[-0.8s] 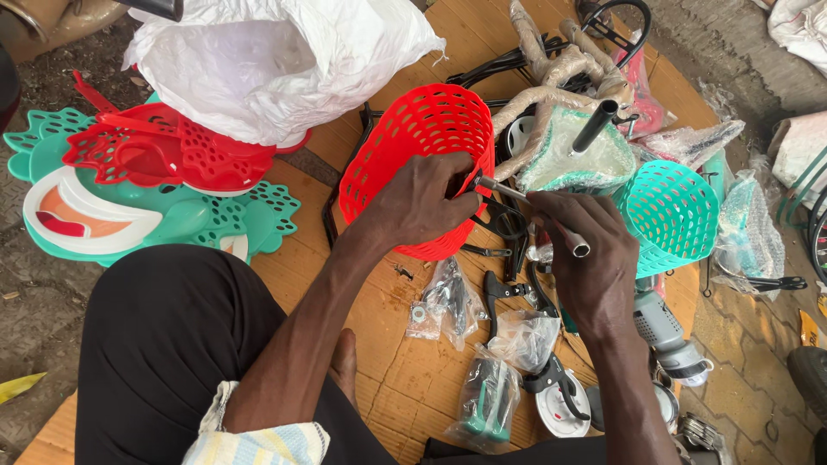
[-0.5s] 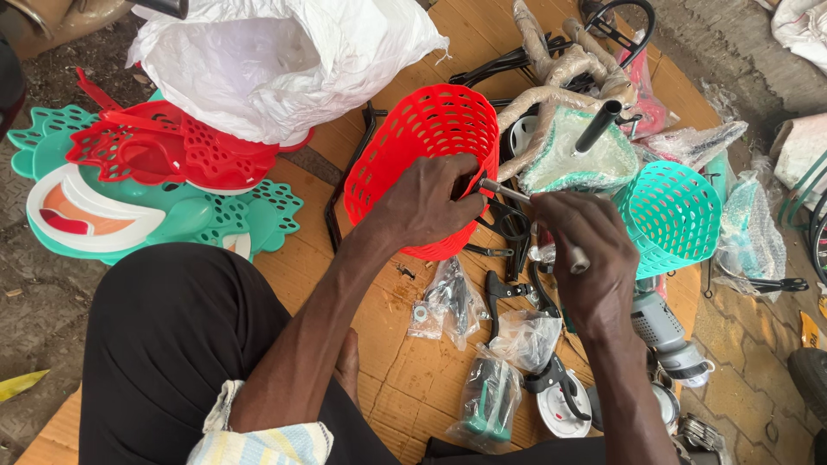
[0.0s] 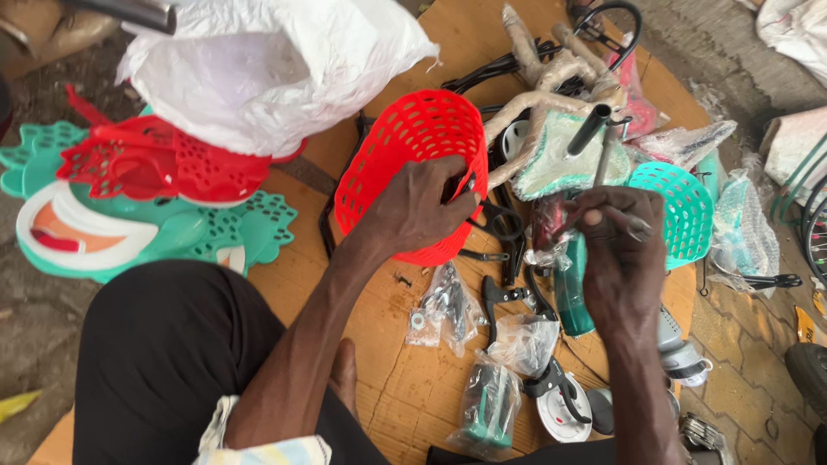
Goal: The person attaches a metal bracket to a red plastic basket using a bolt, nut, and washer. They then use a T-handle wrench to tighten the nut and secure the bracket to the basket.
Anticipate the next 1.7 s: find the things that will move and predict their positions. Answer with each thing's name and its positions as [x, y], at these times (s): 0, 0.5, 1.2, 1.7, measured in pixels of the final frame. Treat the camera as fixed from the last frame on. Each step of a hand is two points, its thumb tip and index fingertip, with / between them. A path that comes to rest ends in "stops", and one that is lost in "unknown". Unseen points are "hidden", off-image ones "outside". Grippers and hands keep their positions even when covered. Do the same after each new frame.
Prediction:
metal T-handle socket wrench: [598, 194] [570, 204] [530, 211] [539, 208]
left hand: [470, 196]/[450, 191] [472, 198]/[450, 192] [487, 210]/[454, 200] [490, 208]/[456, 202]
right hand: [585, 210]/[586, 208] [558, 219]/[575, 212] [546, 228]/[545, 217] [548, 243]/[546, 206]

